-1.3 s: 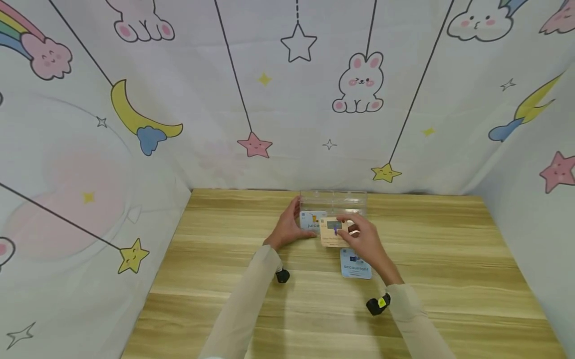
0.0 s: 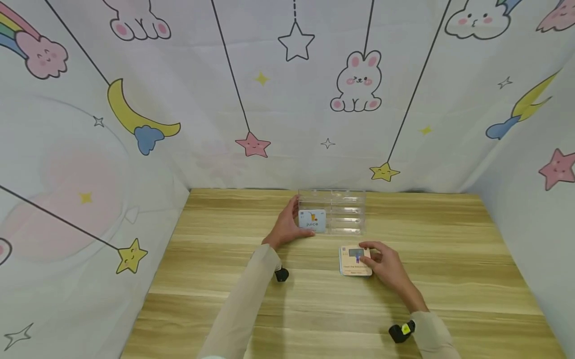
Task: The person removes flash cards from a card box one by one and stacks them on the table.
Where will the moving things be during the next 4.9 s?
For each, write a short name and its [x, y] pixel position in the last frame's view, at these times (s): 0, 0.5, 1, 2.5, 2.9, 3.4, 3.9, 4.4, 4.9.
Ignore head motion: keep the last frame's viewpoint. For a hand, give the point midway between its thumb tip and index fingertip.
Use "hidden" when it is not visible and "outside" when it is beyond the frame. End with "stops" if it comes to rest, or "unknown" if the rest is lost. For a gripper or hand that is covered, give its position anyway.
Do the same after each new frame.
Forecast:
right hand: [354, 250] [353, 253] [353, 255] [323, 225] [318, 218] [318, 219] [316, 220] [313, 220] [315, 215]

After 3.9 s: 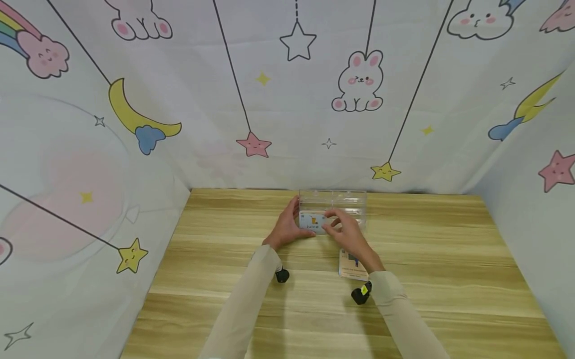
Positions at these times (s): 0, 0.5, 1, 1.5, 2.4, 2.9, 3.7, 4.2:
blue juice flash card: [313, 222] [312, 222] [317, 220] [331, 227] [353, 253] [357, 260] stops
right hand: [317, 220] [314, 220] [316, 215] [327, 220] [350, 244] [355, 251] [353, 252] [352, 254]

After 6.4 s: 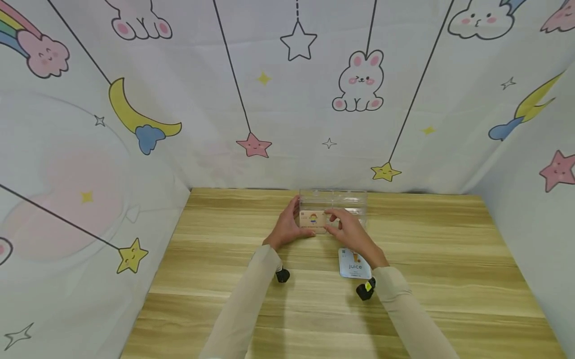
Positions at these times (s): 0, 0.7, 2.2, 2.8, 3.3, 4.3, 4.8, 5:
orange flash card with child picture: [313, 219] [313, 220] [320, 219] [338, 225] [351, 241] [355, 260] stops
right hand: [318, 218] [318, 219] [317, 214] [332, 219] [346, 232] [352, 250] stops

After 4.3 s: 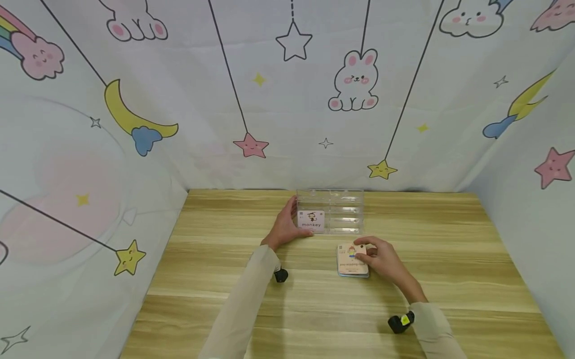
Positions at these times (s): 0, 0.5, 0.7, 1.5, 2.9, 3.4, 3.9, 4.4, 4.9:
pink monkey flash card: [311, 221] [311, 221] [311, 221] [311, 221] [311, 221] [309, 219] [309, 218] [314, 215] [333, 224]
right hand: [349, 248] [349, 251] [349, 252] [348, 253] [316, 222] [311, 219] [308, 218] [313, 213] [329, 219]

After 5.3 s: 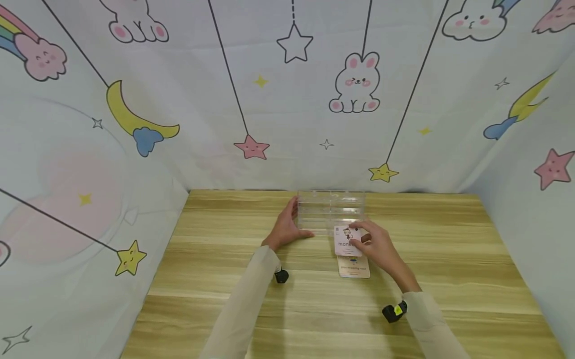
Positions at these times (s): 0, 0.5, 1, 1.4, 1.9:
pink monkey flash card: [349, 240] [354, 258] [352, 260] stops
right hand: [343, 234] [350, 247] [350, 251] stops

